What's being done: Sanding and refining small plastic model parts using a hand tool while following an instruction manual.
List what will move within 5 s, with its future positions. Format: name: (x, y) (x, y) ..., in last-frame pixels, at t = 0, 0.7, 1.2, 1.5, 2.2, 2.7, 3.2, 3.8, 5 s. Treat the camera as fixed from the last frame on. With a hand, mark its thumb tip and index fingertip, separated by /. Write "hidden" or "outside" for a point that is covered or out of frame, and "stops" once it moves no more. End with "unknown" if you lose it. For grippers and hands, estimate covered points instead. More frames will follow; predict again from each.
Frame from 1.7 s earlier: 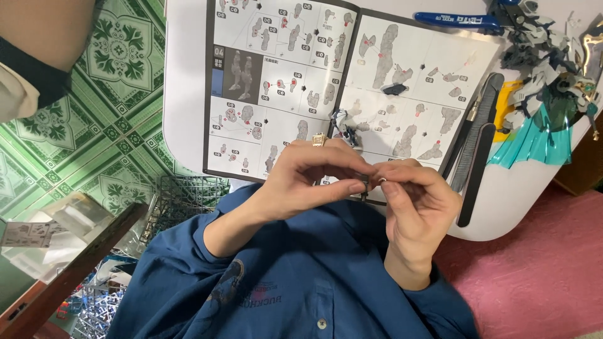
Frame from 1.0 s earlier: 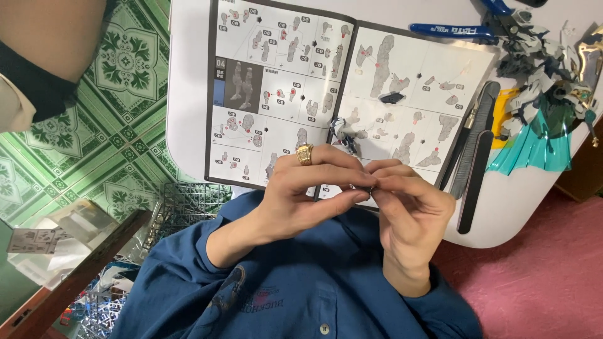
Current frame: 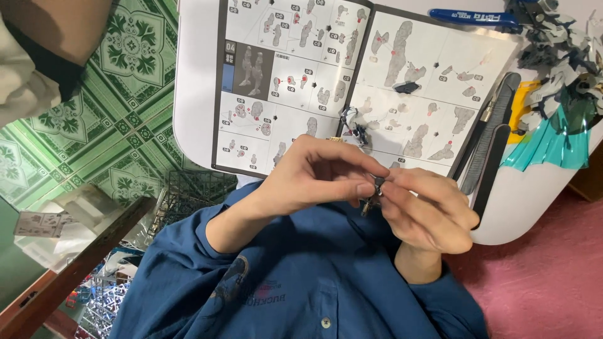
small dark gray model subassembly: (375, 191) (378, 193) (382, 192) (384, 192) (388, 187) (393, 186) (397, 188) (397, 188) (364, 184)
left hand: (367, 192)/(377, 171) (372, 194)/(384, 174) (377, 198)/(385, 177) (379, 199)/(386, 178) (381, 196)/(386, 174) (386, 187)/(388, 171) (388, 192)/(392, 179) (390, 190)/(392, 176) (358, 185)/(358, 181)
right hand: (374, 193)/(390, 191) (378, 190)/(392, 189) (378, 191)/(395, 188) (382, 190)/(397, 188) (392, 190)/(403, 186) (403, 183)/(401, 182) (406, 181)/(404, 184) (404, 186)/(404, 186) (367, 183)/(371, 187)

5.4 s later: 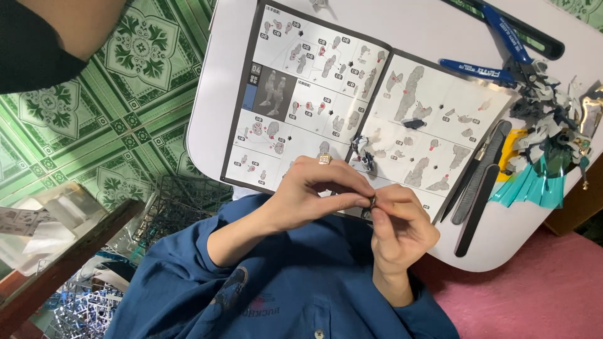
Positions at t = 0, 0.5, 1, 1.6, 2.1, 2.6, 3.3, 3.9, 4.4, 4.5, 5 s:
small dark gray model subassembly: (371, 202) (370, 208) (375, 221) (387, 214) (403, 196) (404, 196) (398, 190) (399, 191) (399, 193) (398, 189) (397, 187)
left hand: (365, 203)/(368, 195) (366, 208)/(372, 196) (372, 223)/(377, 212) (372, 213)/(382, 202) outside outside outside (289, 19)/outside (310, 21)/(305, 17) (302, 13)/(298, 12) outside
right hand: (373, 203)/(375, 203) (371, 208)/(379, 203) (375, 220)/(381, 211) (388, 216)/(388, 199) (410, 196)/(405, 191) (411, 196)/(403, 192) (405, 193)/(398, 184) (407, 192)/(397, 185) (408, 194)/(401, 191) (409, 190)/(402, 183) (405, 189)/(396, 183)

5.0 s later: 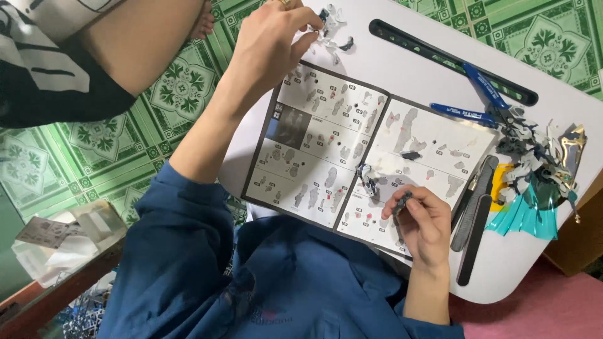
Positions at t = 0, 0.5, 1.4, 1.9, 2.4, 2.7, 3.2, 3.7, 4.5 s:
small dark gray model subassembly: (401, 202) (404, 199) (405, 202) (405, 203) (400, 211) (401, 211) (408, 211) (404, 207) (420, 209)
tiny white plastic part: hidden (297, 38) (305, 36) (312, 27) (352, 115) (376, 169) (411, 198) hidden hidden
left hand: (315, 36)/(317, 24) (299, 42)/(302, 31) (296, 35)/(294, 32) (307, 30)/(302, 35) unknown
right hand: (408, 205)/(400, 199) (412, 202)/(403, 194) (413, 203)/(403, 197) (414, 205)/(404, 199) (409, 209)/(399, 203) (409, 212)/(401, 206) (409, 212)/(404, 210) (407, 208)/(401, 209) (427, 213)/(430, 204)

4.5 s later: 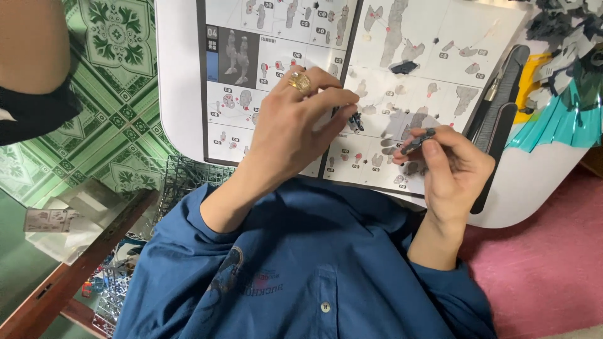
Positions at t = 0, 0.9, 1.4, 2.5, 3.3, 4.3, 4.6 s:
small dark gray model subassembly: (417, 142) (409, 141) (394, 153) (373, 143) (382, 148) (386, 149) (388, 145)
left hand: (350, 108)/(354, 98) (344, 67)/(342, 67) (372, 161)/(378, 154) (362, 141)/(365, 133) (368, 154)/(371, 148) (377, 146)/(382, 135) (380, 148)/(387, 140)
right hand: (427, 146)/(431, 133) (417, 147)/(418, 135) (397, 157)/(397, 146) (376, 141)/(372, 138) (379, 150)/(383, 143) (383, 150)/(389, 142) (384, 147)/(388, 141)

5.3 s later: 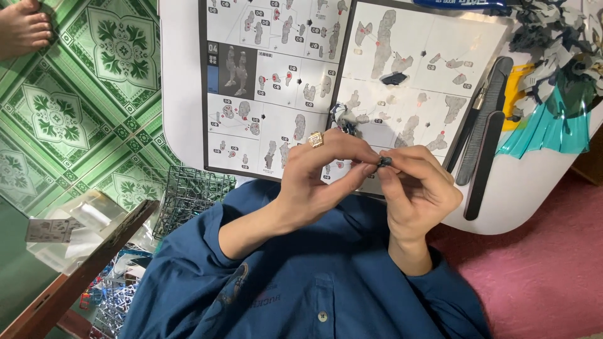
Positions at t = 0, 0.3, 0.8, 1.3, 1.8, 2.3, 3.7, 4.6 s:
small dark gray model subassembly: (383, 162) (380, 163) (384, 167) (386, 168) (384, 174) (379, 168) (325, 183) (334, 177)
left hand: (373, 167)/(377, 162) (373, 169)/(377, 164) (374, 173)/(375, 168) (375, 176)/(376, 171) (372, 182)/(375, 172) (363, 180)/(365, 170) (314, 188)/(320, 181) (320, 188)/(324, 174)
right hand: (376, 166)/(381, 159) (379, 169)/(384, 162) (382, 170)/(388, 163) (380, 173)/(387, 165) (376, 181)/(385, 174) (373, 171)/(381, 172) (333, 187)/(336, 178) (358, 177)/(365, 169)

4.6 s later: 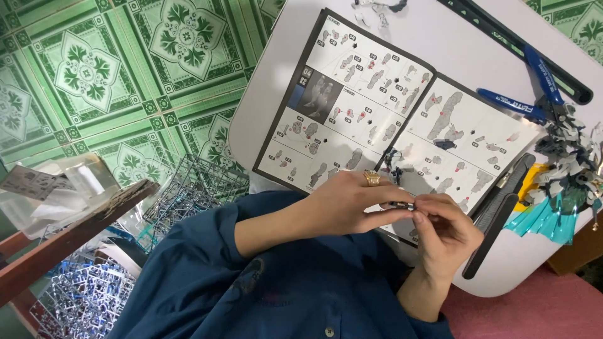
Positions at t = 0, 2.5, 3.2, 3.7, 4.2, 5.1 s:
small dark gray model subassembly: (402, 205) (482, 289) hidden hidden hidden hidden
instruction manual: (394, 146) (394, 146) (394, 146) (379, 149) (375, 142) (379, 144)
right hand: (412, 211)/(419, 206) (525, 305)/(549, 276) unknown

